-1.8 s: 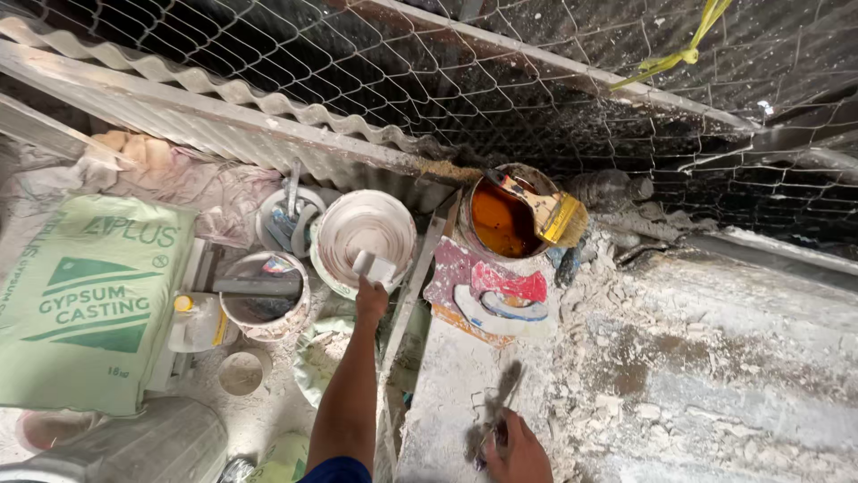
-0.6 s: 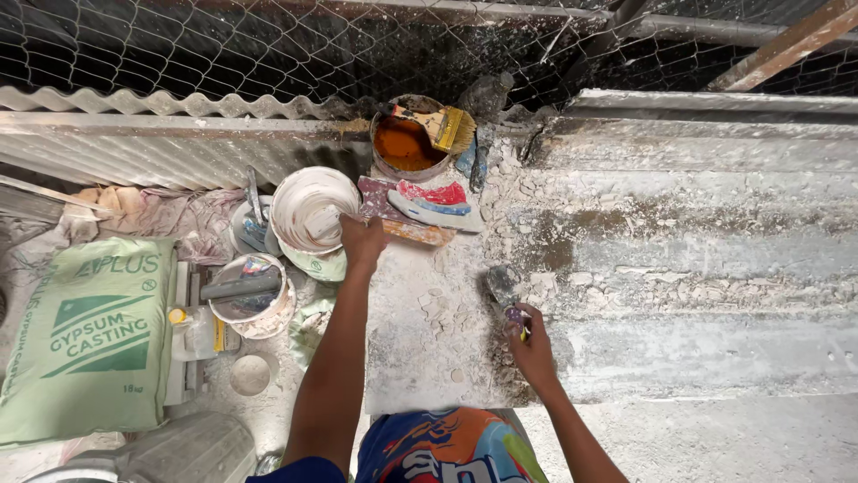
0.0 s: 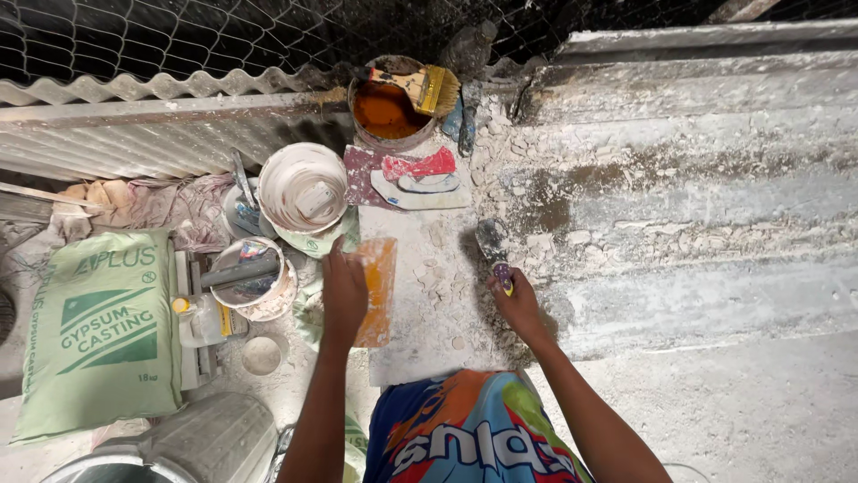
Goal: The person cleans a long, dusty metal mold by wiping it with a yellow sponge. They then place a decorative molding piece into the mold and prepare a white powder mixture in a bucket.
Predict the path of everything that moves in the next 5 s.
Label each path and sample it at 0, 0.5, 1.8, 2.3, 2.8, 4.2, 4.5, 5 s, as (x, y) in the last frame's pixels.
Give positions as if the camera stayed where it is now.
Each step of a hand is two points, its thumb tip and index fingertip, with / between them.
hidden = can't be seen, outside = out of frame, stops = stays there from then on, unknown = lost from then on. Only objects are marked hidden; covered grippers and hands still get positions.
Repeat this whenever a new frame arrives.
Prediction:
orange rectangular plastic scraper: (371, 291) (399, 280) (525, 269) (620, 308) (638, 328) (629, 297) (619, 296) (616, 285)
small brush with purple and yellow handle: (497, 260) (558, 291) (441, 266) (465, 294) (381, 303) (485, 231) (484, 211) (501, 216)
left hand: (356, 260)/(340, 240) (395, 257)/(373, 241) (433, 291)/(432, 280) (452, 305)/(460, 289) (354, 319)/(382, 302) (459, 248)/(471, 232) (467, 230)/(475, 213) (480, 235)/(489, 221)
right hand: (491, 277)/(492, 273) (545, 308)/(547, 308) (546, 301)/(550, 285) (642, 349)/(658, 338) (660, 366)/(668, 359) (659, 340)/(657, 329) (649, 340)/(647, 328) (639, 326)/(637, 314)

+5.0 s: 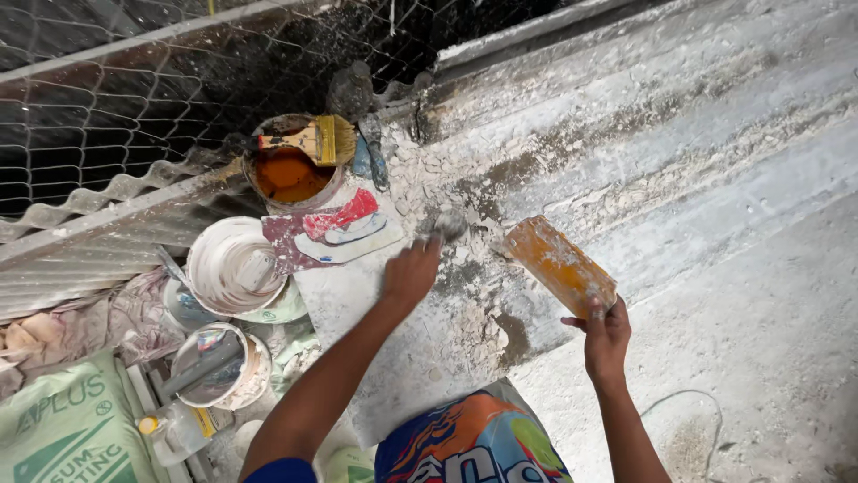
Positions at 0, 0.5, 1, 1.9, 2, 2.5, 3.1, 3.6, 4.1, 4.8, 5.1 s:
orange rectangular plastic scraper: (562, 267) (442, 256) (419, 205) (372, 191) (369, 210) (437, 179) (522, 152) (412, 290) (569, 220) (633, 263) (611, 297)
small brush with purple and yellow handle: (437, 236) (395, 287) (395, 287) (395, 287) (395, 287) (395, 287) (395, 287) (395, 287) (395, 287) (366, 399) (451, 345)
left hand: (426, 256)/(430, 240) (451, 267)/(445, 260) (424, 236)/(415, 227) (370, 203)/(360, 193) (355, 212)/(348, 203) (456, 205)/(446, 199) (510, 159)/(505, 164) (409, 288)/(413, 298) (557, 234)/(548, 227) (336, 457)/(353, 405) (445, 366)/(453, 336)
right hand: (594, 298)/(590, 287) (464, 316)/(458, 289) (558, 272)/(551, 253) (601, 199)/(592, 186) (603, 202)/(593, 188) (603, 201)/(591, 196) (600, 192)/(588, 182) (660, 217)/(651, 210) (588, 215)/(587, 189) (651, 293)/(661, 281) (628, 331)/(638, 317)

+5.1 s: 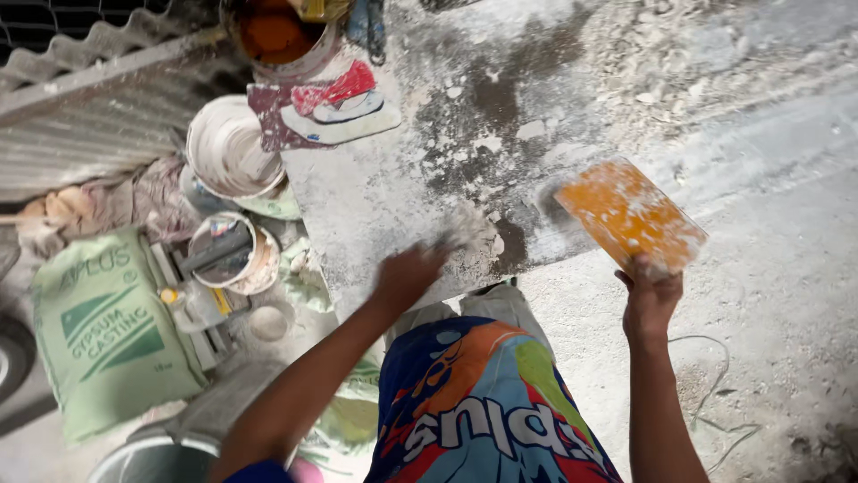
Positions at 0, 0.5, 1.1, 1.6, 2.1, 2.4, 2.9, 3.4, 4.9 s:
orange rectangular plastic scraper: (631, 219) (660, 317) (643, 320) (653, 325) (634, 293) (621, 268) (656, 312) (626, 316) (601, 211)
small brush with purple and yellow handle: (442, 247) (383, 300) (401, 303) (374, 252) (441, 213) (566, 170) (445, 157) (471, 178) (404, 194)
left hand: (439, 272)/(450, 242) (346, 321)/(377, 294) (361, 315)/(396, 301) (358, 275)/(369, 246) (438, 219)/(452, 195) (563, 168)/(563, 164) (436, 158)/(421, 164) (447, 197)/(467, 170) (595, 190)/(598, 197)
right hand: (642, 256)/(658, 244) (662, 354)/(678, 345) (649, 358)/(659, 350) (660, 362)/(672, 352) (640, 331)/(650, 323) (628, 304)/(636, 298) (653, 349)/(665, 343) (631, 355)/(636, 349) (582, 355)/(595, 339)

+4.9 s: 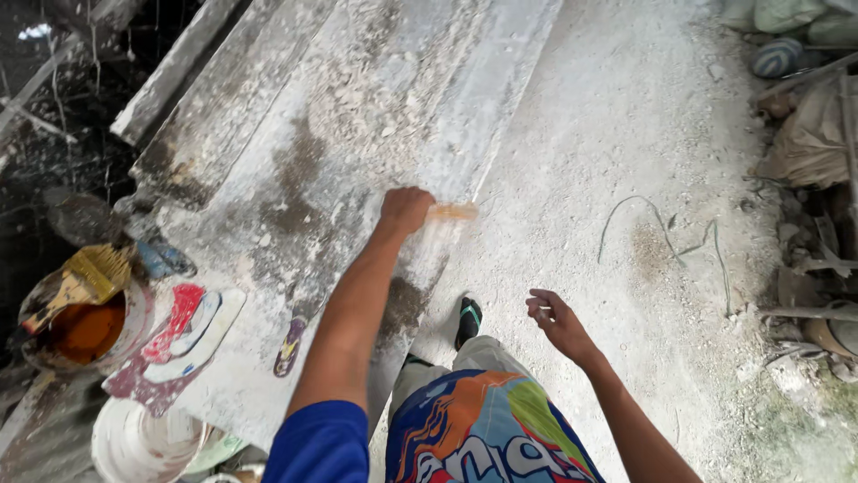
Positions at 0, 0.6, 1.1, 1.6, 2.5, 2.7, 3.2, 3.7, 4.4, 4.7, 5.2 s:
orange rectangular plastic scraper: (444, 212) (404, 216) (471, 191) (466, 156) (386, 189) (370, 181) (307, 220) (266, 256) (337, 190) (392, 128) (400, 225)
left hand: (425, 205)/(432, 206) (409, 214)/(397, 203) (460, 210)/(459, 192) (456, 160)/(457, 148) (379, 196)/(356, 202) (362, 182)/(338, 184) (300, 214)/(281, 217) (263, 245)/(241, 249) (340, 185)/(332, 197) (406, 134)/(401, 134) (404, 219)/(396, 227)
right hand: (533, 310)/(531, 291) (560, 297)/(551, 290) (585, 247)/(578, 245) (542, 200)/(533, 192) (480, 142)/(472, 141) (465, 135)/(455, 135) (455, 130)/(446, 132) (514, 100)/(504, 98) (491, 36)/(481, 29) (487, 35)/(476, 17) (536, 14)/outside

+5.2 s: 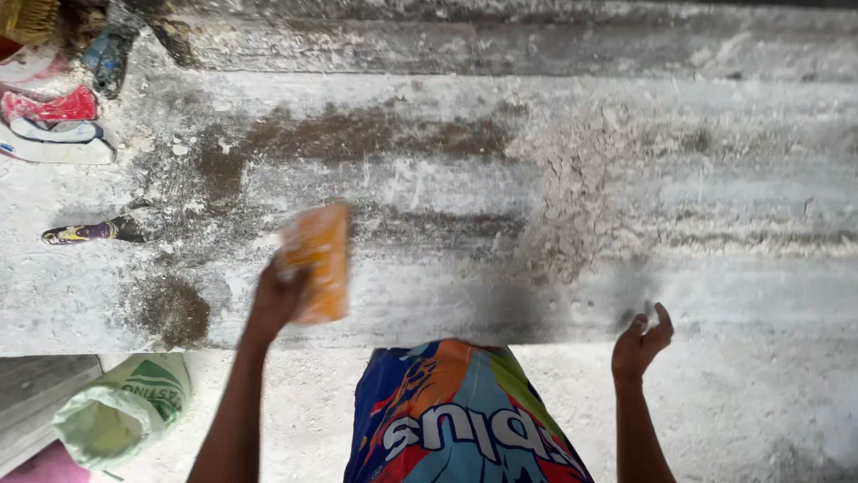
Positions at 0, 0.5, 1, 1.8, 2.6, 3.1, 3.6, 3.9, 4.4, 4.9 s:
orange rectangular plastic scraper: (315, 263) (599, 257) (527, 304) (748, 268) (664, 230) (474, 169) (421, 146) (572, 114) (459, 106) (716, 130)
left hand: (319, 266)/(315, 259) (557, 271)/(577, 253) (542, 285)/(544, 286) (698, 264)/(711, 251) (652, 219)/(645, 208) (480, 169)/(469, 160) (426, 130)/(417, 151) (561, 138)/(554, 118) (504, 112)/(474, 125) (716, 134)/(711, 115)
right hand: (640, 306)/(662, 295) (603, 377)/(626, 366) (598, 421)/(613, 413) (752, 375)/(755, 359) (726, 278)/(730, 262) (712, 291)/(736, 276) (725, 273)/(749, 257) (723, 271)/(750, 254) (829, 302)/outside (850, 215)/outside

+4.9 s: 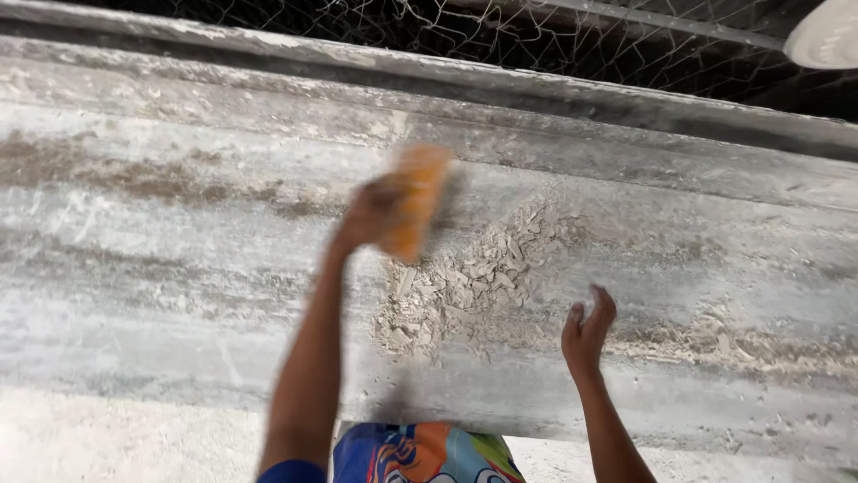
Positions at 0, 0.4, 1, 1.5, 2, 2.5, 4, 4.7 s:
orange rectangular plastic scraper: (414, 203) (477, 217) (287, 311) (501, 322) (508, 347) (399, 365) (425, 342) (539, 327)
left hand: (410, 206)/(413, 188) (462, 226)/(472, 217) (303, 310)/(306, 302) (480, 325)/(495, 306) (517, 342)/(523, 348) (395, 371)/(420, 369) (431, 341)/(427, 329) (534, 327)/(531, 320)
right hand: (576, 305)/(592, 286) (568, 329)/(581, 305) (594, 388)/(614, 372) (647, 419)/(670, 409) outside/(613, 473) outside outside outside

